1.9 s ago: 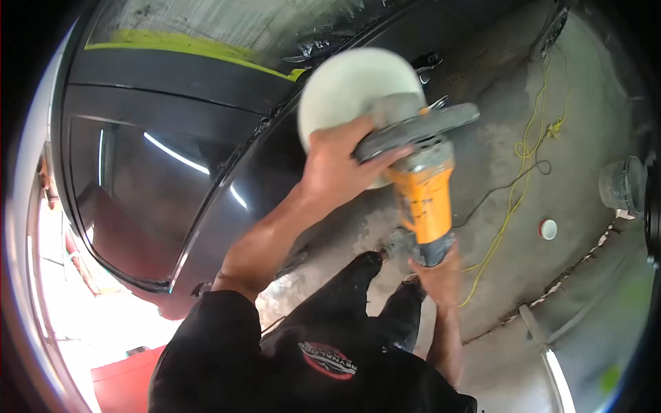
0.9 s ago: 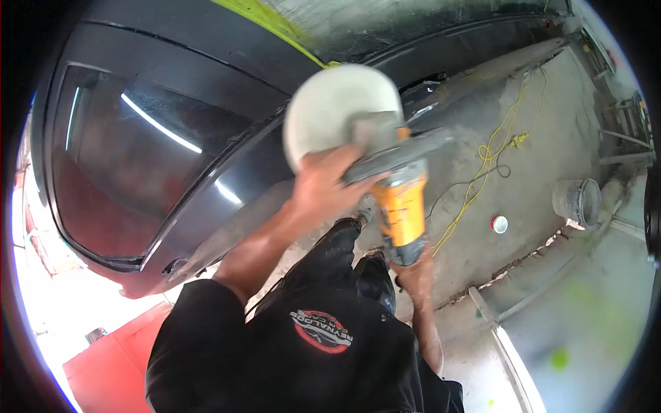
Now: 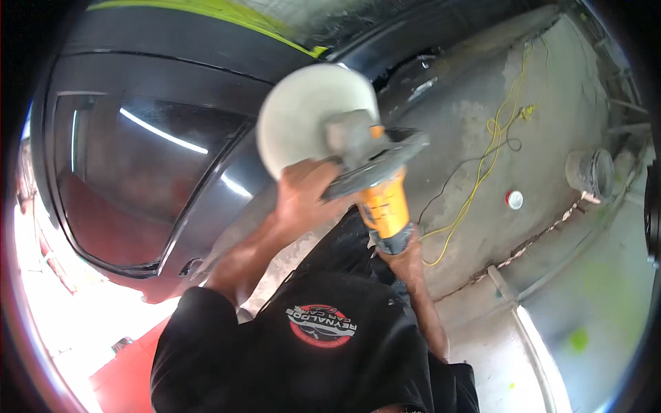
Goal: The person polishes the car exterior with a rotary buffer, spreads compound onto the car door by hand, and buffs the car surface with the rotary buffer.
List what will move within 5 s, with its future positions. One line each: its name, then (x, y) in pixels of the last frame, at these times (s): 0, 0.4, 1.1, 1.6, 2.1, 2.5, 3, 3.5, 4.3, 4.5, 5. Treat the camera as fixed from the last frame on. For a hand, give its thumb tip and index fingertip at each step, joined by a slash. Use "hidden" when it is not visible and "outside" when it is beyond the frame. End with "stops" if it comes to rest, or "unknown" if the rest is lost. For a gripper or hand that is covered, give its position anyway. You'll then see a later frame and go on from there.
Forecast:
yellow rotary buffer with white pad: (367, 165) (364, 188) (366, 176) (449, 111) (364, 168) (461, 97) (357, 176) (476, 94) (413, 128) (457, 102) (510, 71)
left hand: (351, 186)/(337, 179) (357, 205)/(348, 200) (352, 196)/(341, 191) (450, 107)/(441, 92) (341, 192)/(329, 187) (457, 96)/(450, 82) (335, 203)/(326, 200) (476, 89)/(475, 78) (398, 136)/(395, 128) (452, 97)/(449, 85) (514, 59)/(512, 49)
right hand: (378, 248)/(401, 222) (366, 258)/(387, 235) (377, 249)/(399, 222) (433, 205)/(456, 187) (392, 248)/(413, 216) (451, 195)/(475, 177) (387, 256)/(407, 222) (452, 189)/(475, 171) (409, 228)/(438, 199) (437, 207)/(463, 186) (491, 165)/(506, 148)

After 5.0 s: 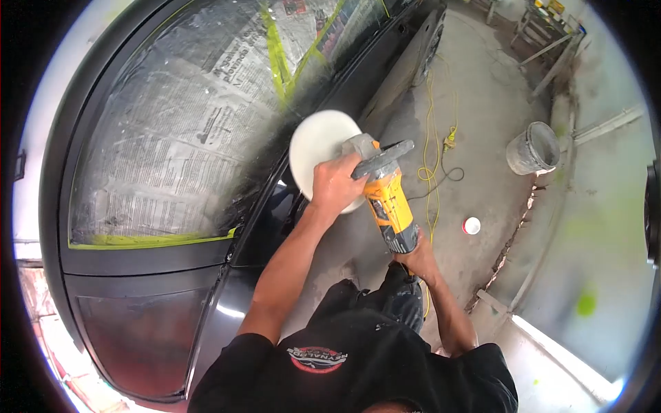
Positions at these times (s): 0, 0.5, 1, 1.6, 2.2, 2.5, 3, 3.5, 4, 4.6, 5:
yellow rotary buffer with white pad: (374, 171) (406, 103) (337, 233) (396, 168) (348, 229) (395, 155) (434, 75) (426, 77) (383, 157) (433, 74) (420, 125)
left hand: (364, 170)/(357, 164) (400, 94)/(394, 85) (327, 257)/(322, 249) (389, 173)/(386, 161) (345, 244)/(343, 237) (392, 156)/(390, 144) (432, 61)/(428, 54) (422, 64)/(419, 54) (387, 170)/(386, 154) (436, 64)/(430, 58) (427, 110)/(421, 103)
right hand: (394, 254)/(406, 229) (429, 180)/(437, 157) (386, 280)/(391, 248) (410, 236)/(420, 214) (387, 282)/(391, 250) (417, 226)/(427, 201) (448, 141)/(452, 128) (443, 143)/(448, 128) (425, 206)/(426, 178) (444, 137)/(448, 122) (417, 185)/(424, 170)

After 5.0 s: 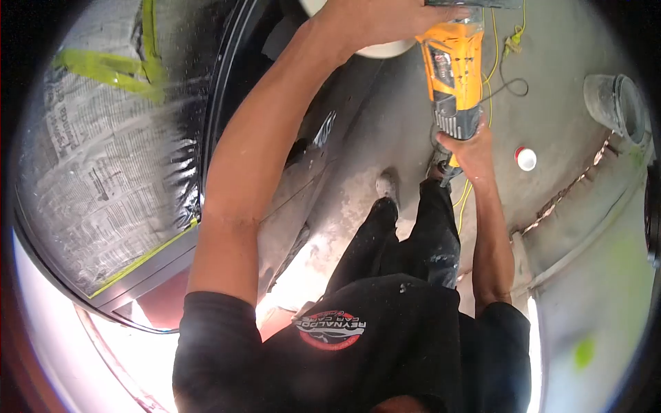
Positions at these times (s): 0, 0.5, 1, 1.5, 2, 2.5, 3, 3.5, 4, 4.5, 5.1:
yellow rotary buffer with white pad: (450, 36) (375, 163) (351, 215) (355, 204) (344, 207) (334, 226) (342, 210) (343, 215) (340, 213) (317, 248) (309, 250)
left hand: (456, 14)/outside (379, 175)/(368, 159) (350, 229)/(344, 220) (351, 223)/(346, 221) (345, 234)/(339, 233) (332, 253)/(328, 252) (339, 236)/(334, 238) (339, 240)/(333, 236) (338, 236)/(337, 228) (311, 278)/(301, 284) (299, 286)/(287, 293)
right hand: (440, 137)/(459, 108) (370, 228)/(384, 207) (361, 268)/(370, 246) (364, 251)/(375, 231) (356, 256)/(367, 236) (351, 269)/(359, 247) (356, 255)/(367, 238) (359, 266)/(370, 244) (354, 264)/(364, 242) (343, 286)/(352, 267) (340, 286)/(351, 264)

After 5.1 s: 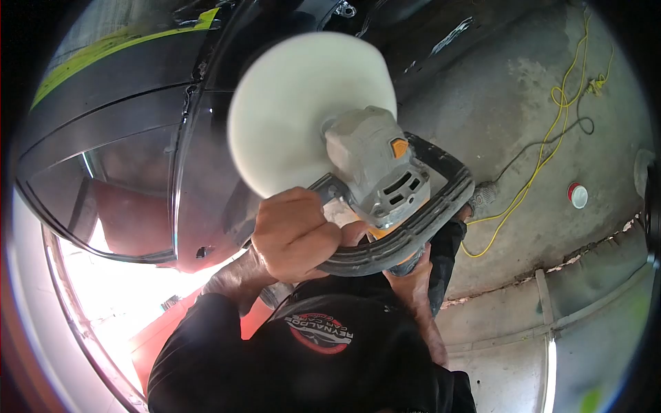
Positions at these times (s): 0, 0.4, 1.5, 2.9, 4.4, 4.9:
yellow rotary buffer with white pad: (374, 178) (322, 204) (444, 134) (436, 144) (450, 137) (441, 143)
left hand: (365, 229)/(326, 237) (321, 256)/(284, 269) (462, 141)/(469, 134) (461, 134)/(464, 129) (471, 132)/(470, 122) (459, 137)/(457, 129)
right hand: (380, 263)/(410, 234) (356, 270)/(385, 230) (403, 208)/(421, 188) (403, 206)/(409, 191) (421, 186)/(421, 180) (420, 192)/(418, 189)

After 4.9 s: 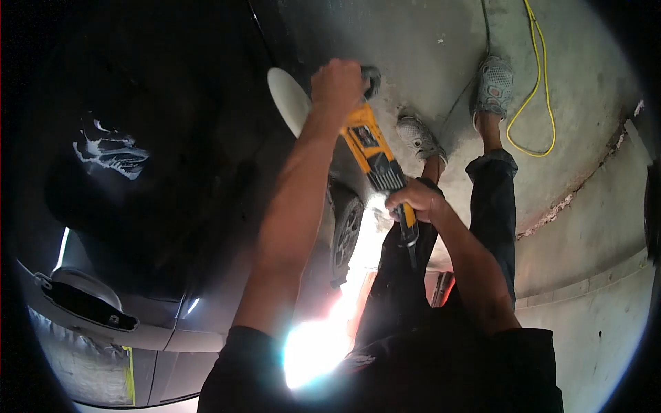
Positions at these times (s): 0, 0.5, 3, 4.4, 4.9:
yellow rotary buffer with white pad: (353, 119) hidden (365, 112) (365, 107) (352, 36)

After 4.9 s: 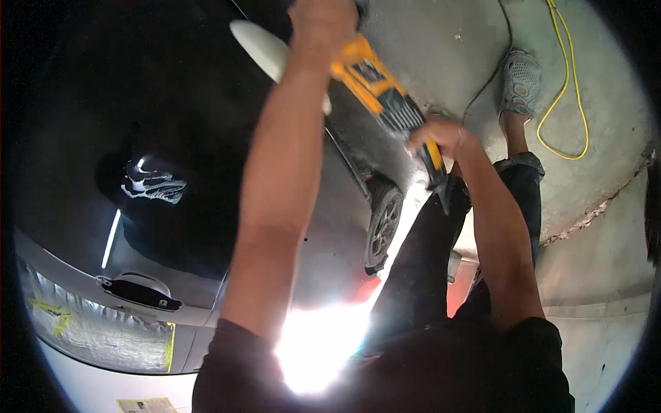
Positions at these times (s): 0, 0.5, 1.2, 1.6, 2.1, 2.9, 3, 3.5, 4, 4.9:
yellow rotary buffer with white pad: (349, 57) (327, 62) (288, 73) (339, 153) (298, 160) (228, 195) (215, 188) (257, 245) (62, 241) (56, 255)

